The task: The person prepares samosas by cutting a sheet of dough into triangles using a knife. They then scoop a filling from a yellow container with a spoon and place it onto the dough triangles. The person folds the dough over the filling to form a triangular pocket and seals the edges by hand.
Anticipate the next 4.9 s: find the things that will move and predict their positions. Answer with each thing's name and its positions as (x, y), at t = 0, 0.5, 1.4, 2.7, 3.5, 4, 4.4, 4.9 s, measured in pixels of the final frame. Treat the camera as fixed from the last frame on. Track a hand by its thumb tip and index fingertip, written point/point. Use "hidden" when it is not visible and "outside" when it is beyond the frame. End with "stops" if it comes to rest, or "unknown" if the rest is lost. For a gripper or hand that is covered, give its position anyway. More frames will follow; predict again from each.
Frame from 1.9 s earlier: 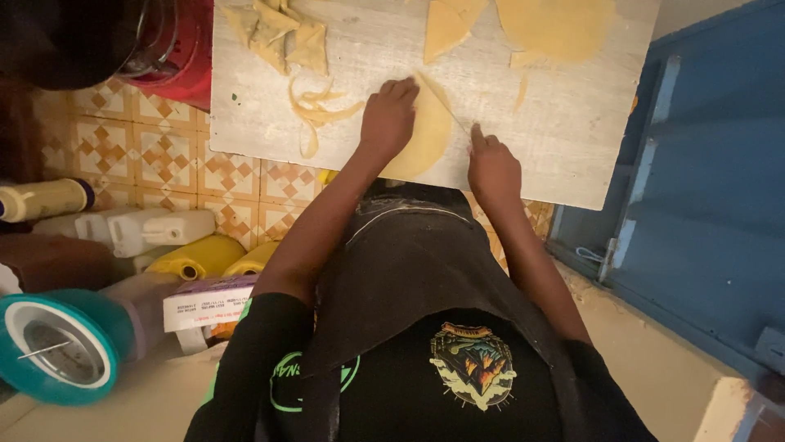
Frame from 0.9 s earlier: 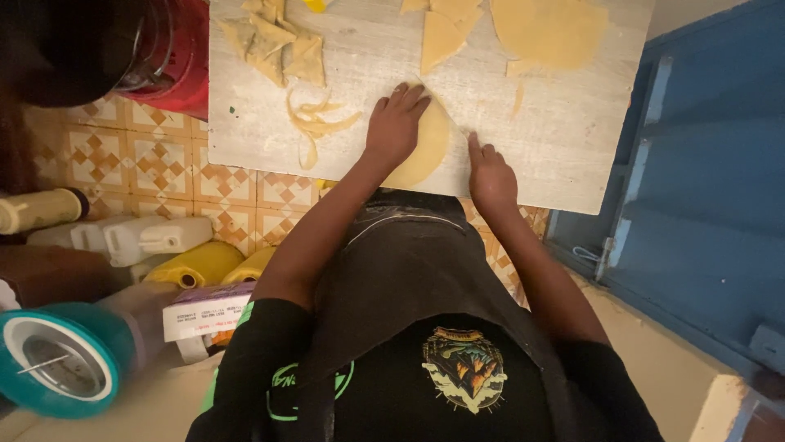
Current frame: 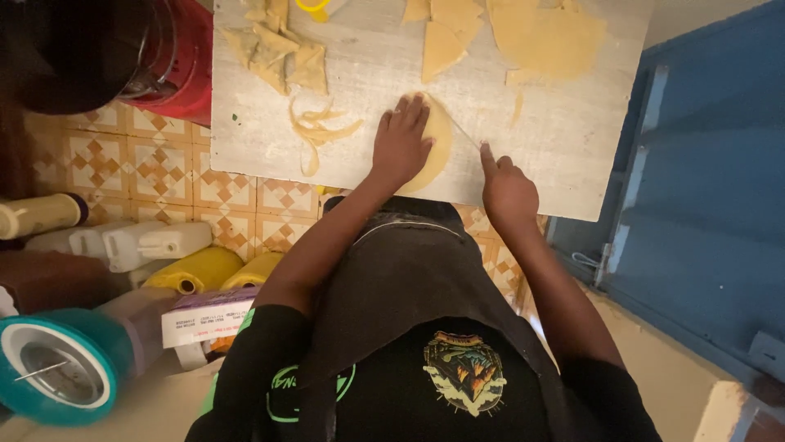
kitchen knife: (471, 140) (460, 127) (474, 137) (468, 152) (509, 111) stops
half-round dough sheet: (427, 142) (429, 141) (429, 141) (429, 141) (416, 139) (397, 140) (417, 180) (427, 152)
left hand: (432, 139)/(427, 106) (432, 137)/(425, 103) (430, 137)/(430, 102) (430, 137)/(429, 103) (403, 198)/(398, 173) (410, 178)/(408, 156) (397, 170)/(405, 155) (391, 153)/(393, 145)
right hand: (494, 176)/(486, 146) (488, 165)/(473, 126) (493, 178)/(487, 144) (477, 192)/(479, 155) (434, 156)/(435, 123) (392, 192)/(402, 140) (445, 154)/(450, 111) (459, 131)/(470, 103)

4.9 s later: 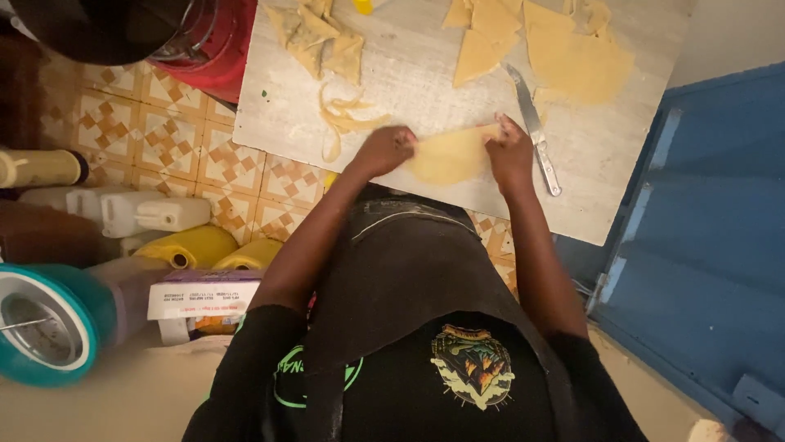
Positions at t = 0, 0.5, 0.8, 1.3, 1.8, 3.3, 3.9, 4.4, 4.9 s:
half-round dough sheet: (450, 155) (436, 133) (427, 132) (442, 136) (445, 131) (425, 130) (419, 128) stops
left hand: (415, 151)/(418, 143) (406, 120)/(403, 100) (403, 122)/(399, 97) (418, 140)/(408, 100) (452, 122)/(452, 111) (401, 125)/(396, 99) (416, 171)/(420, 155) (415, 169)/(416, 152) (405, 169)/(410, 155)
right hand: (485, 139)/(499, 113) (465, 131)/(479, 109) (435, 156)/(434, 139) (480, 130)/(501, 112) (484, 126)/(497, 99) (440, 148)/(437, 134) (437, 154)/(441, 135) (406, 116)/(434, 72) outside

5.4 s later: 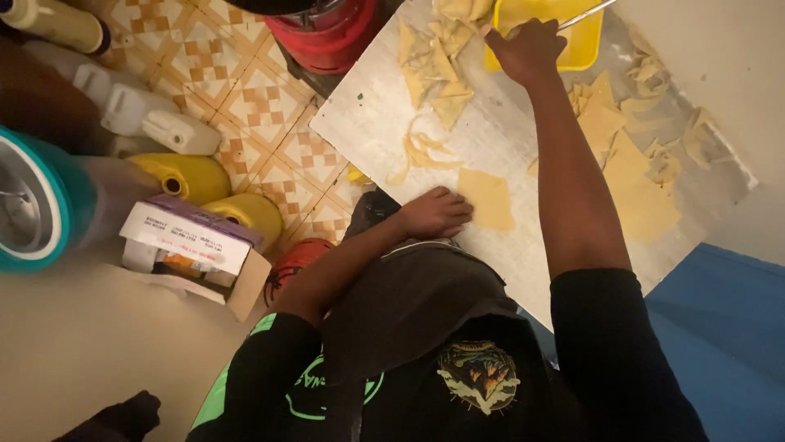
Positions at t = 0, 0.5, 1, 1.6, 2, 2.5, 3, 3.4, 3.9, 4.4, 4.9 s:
right hand: (489, 23)/(513, 50) (519, 15)/(537, 24) (509, 207)/(510, 205) (497, 218)/(510, 196) (495, 242)/(509, 219) (496, 244)/(509, 224) (495, 233)/(511, 217) (497, 45)/(524, 48) (554, 63)/(548, 85) (490, 229)/(505, 210) (494, 234)/(510, 212)

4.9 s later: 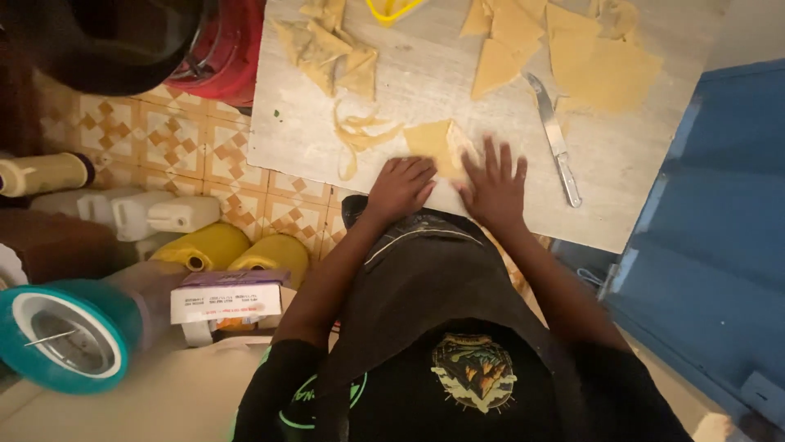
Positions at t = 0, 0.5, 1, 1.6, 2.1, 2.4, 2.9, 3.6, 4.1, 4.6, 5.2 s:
kitchen knife: (554, 138) (554, 138) (554, 138) (554, 138) (554, 138) (554, 138) (554, 138) (554, 138) (554, 138) (554, 138) (571, 142)
half-round dough sheet: (438, 146) (438, 148) (453, 150) (457, 151) (457, 153) (456, 155) (455, 155) (518, 45) (511, 46) stops
half-round dough sheet: (611, 75) (611, 75) (611, 75) (611, 75) (611, 75) (611, 75) (611, 75) (611, 75) (612, 72) (569, 110) (462, 150)
left hand: (434, 184)/(435, 172) (425, 175)/(424, 156) (429, 155)/(423, 145) (448, 164)/(455, 152) (449, 167)/(459, 143) (452, 167)/(462, 142) (452, 146)/(455, 131) (479, 71)/(516, 54) (478, 112)/(491, 88) (504, 110)/(516, 130) (416, 139)/(416, 127)
right hand: (453, 181)/(459, 151) (463, 192)/(472, 162) (483, 181)/(511, 158) (477, 157)/(489, 136) (479, 163)/(495, 141) (451, 171)/(471, 142) (461, 158)/(483, 122) (569, 89)/(598, 47) (659, 87)/(709, 53) (587, 104)/(636, 58) (564, 169)/(596, 149)

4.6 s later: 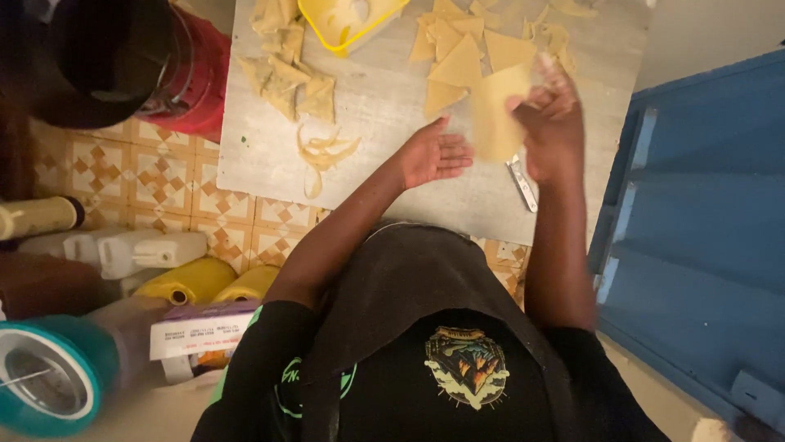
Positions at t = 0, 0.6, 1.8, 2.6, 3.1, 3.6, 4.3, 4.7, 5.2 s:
kitchen knife: (513, 163) (523, 149) (390, 185) (421, 208) (484, 213) (508, 212) (491, 217) (463, 177) (459, 159)
half-round dough sheet: (500, 113) (421, 162) (412, 157) (412, 157) (412, 157) (423, 157) (411, 156) (408, 167) (409, 171)
left hand: (445, 117)/(463, 137) (375, 152)/(374, 141) (366, 171)/(357, 144) (368, 173)/(357, 142) (349, 168)/(354, 144) (382, 156)/(389, 135) (403, 178)/(390, 177) (391, 166)/(389, 158) (408, 136)/(415, 135)
right hand: (509, 104)/(548, 62) (518, 173)/(543, 153) (402, 209)/(405, 183) (446, 244)/(435, 209) (527, 242)/(499, 214) (526, 245)/(525, 217) (499, 250)/(514, 223) (483, 204)/(481, 179) (485, 181)/(469, 155)

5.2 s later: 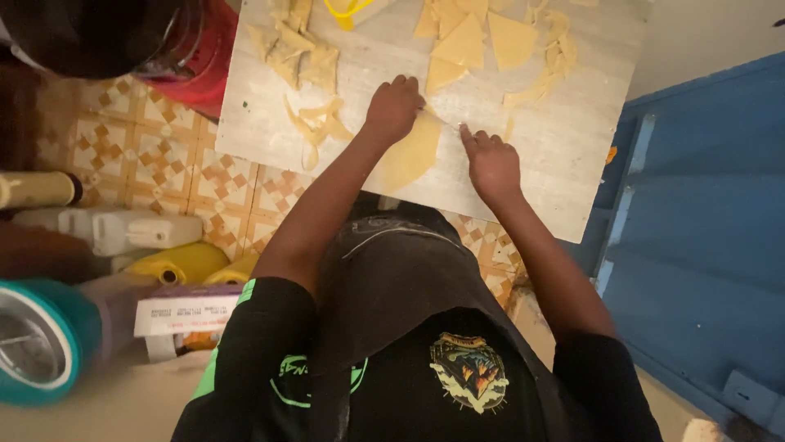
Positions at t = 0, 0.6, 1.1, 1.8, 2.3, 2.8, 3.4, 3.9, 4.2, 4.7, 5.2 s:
kitchen knife: (456, 128) (462, 143) (465, 177) (454, 125) (457, 132) (452, 132) (446, 142) (508, 145) (508, 134) (502, 122) (502, 122)
bunch of thin dough scraps: (316, 126) (316, 126) (316, 126) (316, 126) (316, 126) (316, 126) (316, 126) (316, 126) (327, 119) (321, 119) (465, 145)
left hand: (408, 106)/(415, 107) (411, 114)/(410, 95) (413, 110)/(423, 90) (409, 113)/(399, 100) (407, 110)/(419, 82) (407, 113)/(408, 97) (406, 112)/(411, 83) (393, 116)/(398, 90) (346, 125)/(310, 93) (319, 104)/(322, 118) (446, 122)/(441, 90)
right hand: (482, 152)/(467, 125) (490, 180)/(476, 146) (469, 222)/(478, 193) (488, 158)/(469, 128) (471, 168)/(467, 141) (471, 164)/(462, 138) (464, 175)/(458, 144) (522, 184)/(523, 157) (523, 179)/(552, 149) (455, 155)/(472, 136) (459, 132)/(450, 135)

